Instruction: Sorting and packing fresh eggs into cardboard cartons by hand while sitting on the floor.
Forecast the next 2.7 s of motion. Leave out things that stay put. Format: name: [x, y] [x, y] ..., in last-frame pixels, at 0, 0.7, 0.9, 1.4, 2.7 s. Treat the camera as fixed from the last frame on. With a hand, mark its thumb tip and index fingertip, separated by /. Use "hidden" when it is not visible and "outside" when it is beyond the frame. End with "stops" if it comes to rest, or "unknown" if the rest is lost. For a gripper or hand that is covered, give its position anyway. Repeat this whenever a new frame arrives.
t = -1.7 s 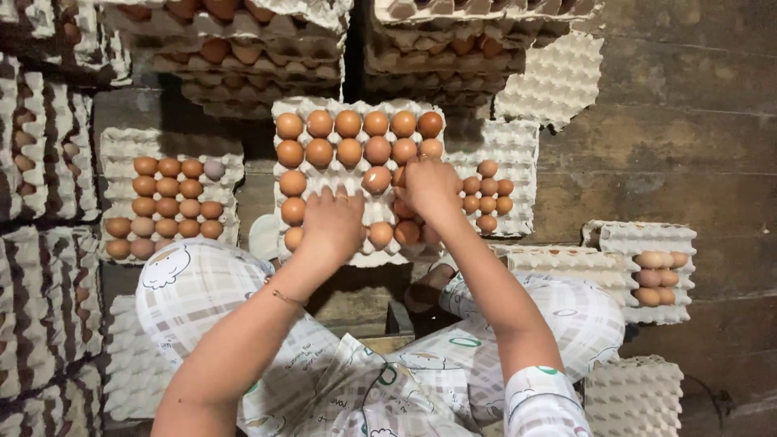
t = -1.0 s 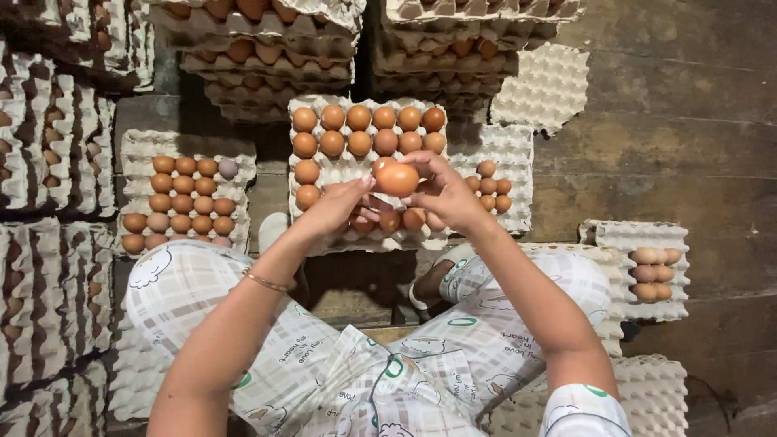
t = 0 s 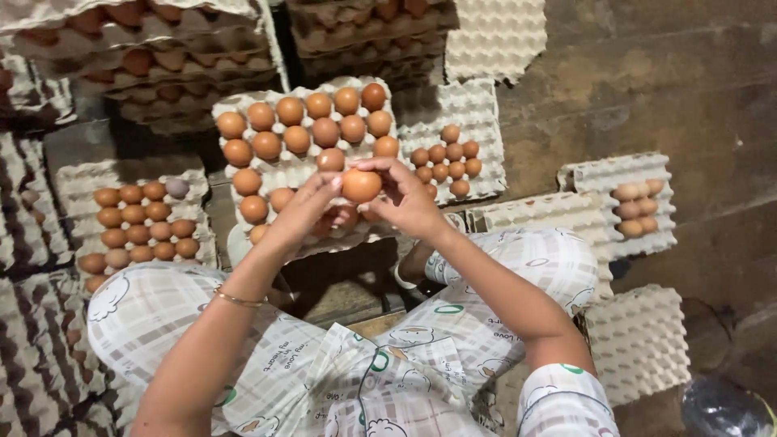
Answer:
brown egg: [361, 185] [400, 173] [458, 147] [447, 187] [445, 189]
left hand: [336, 183]/[344, 178] [374, 209]/[370, 175] [369, 199]/[363, 165] [364, 184]/[361, 151] [260, 145]/[246, 120]
right hand: [356, 207]/[359, 164] [400, 184]/[407, 158] [451, 150]/[471, 135] [446, 191]/[449, 181] [469, 154]/[472, 145]

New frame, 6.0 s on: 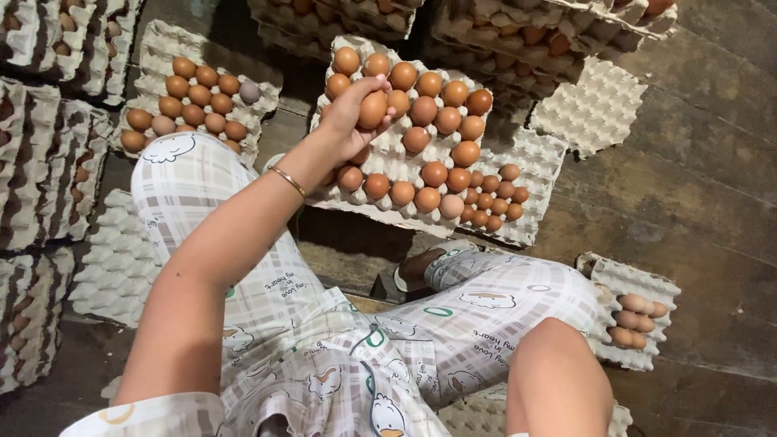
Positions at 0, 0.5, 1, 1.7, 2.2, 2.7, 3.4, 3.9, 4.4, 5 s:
brown egg: [373, 109] [377, 112] [389, 124] [423, 158] [455, 142] [458, 163] [456, 166] [451, 167] [465, 178] [516, 162]
left hand: [376, 79]/[388, 85] [366, 69]/[389, 91] [400, 89]/[397, 93] [428, 132]/[433, 125] [443, 161]/[444, 126] [428, 171]/[441, 131] [447, 188]/[462, 149] [440, 166]/[438, 156] [451, 193]/[471, 160] [401, 138]/[403, 108]

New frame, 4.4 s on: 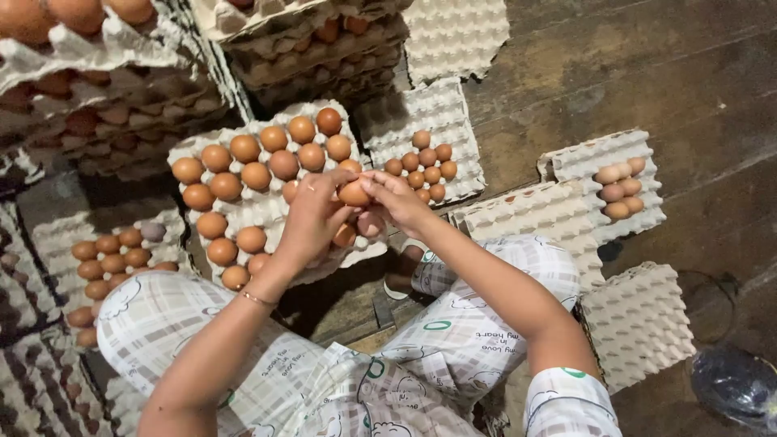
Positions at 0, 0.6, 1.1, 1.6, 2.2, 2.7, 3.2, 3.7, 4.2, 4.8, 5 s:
brown egg: [356, 192] [429, 124] [416, 125] [413, 137] [418, 138] stops
left hand: [356, 208]/[352, 171] [294, 179]/[279, 152] [276, 190]/[267, 174] [286, 198]/[276, 172] [292, 216]/[281, 181] [309, 218]/[301, 188] [258, 225]/[262, 209] [233, 216]/[221, 205] [237, 208]/[223, 191] [260, 198]/[245, 170] [267, 194]/[246, 166]
right hand: [366, 178]/[356, 173] [424, 132]/[428, 118] [412, 136]/[413, 118] [412, 145]/[415, 131] [406, 140]/[409, 125] [353, 137]/[356, 128] [283, 193]/[278, 180] [297, 175]/[283, 154] [309, 140]/[303, 120] [279, 149]/[271, 128] [278, 147]/[270, 124]

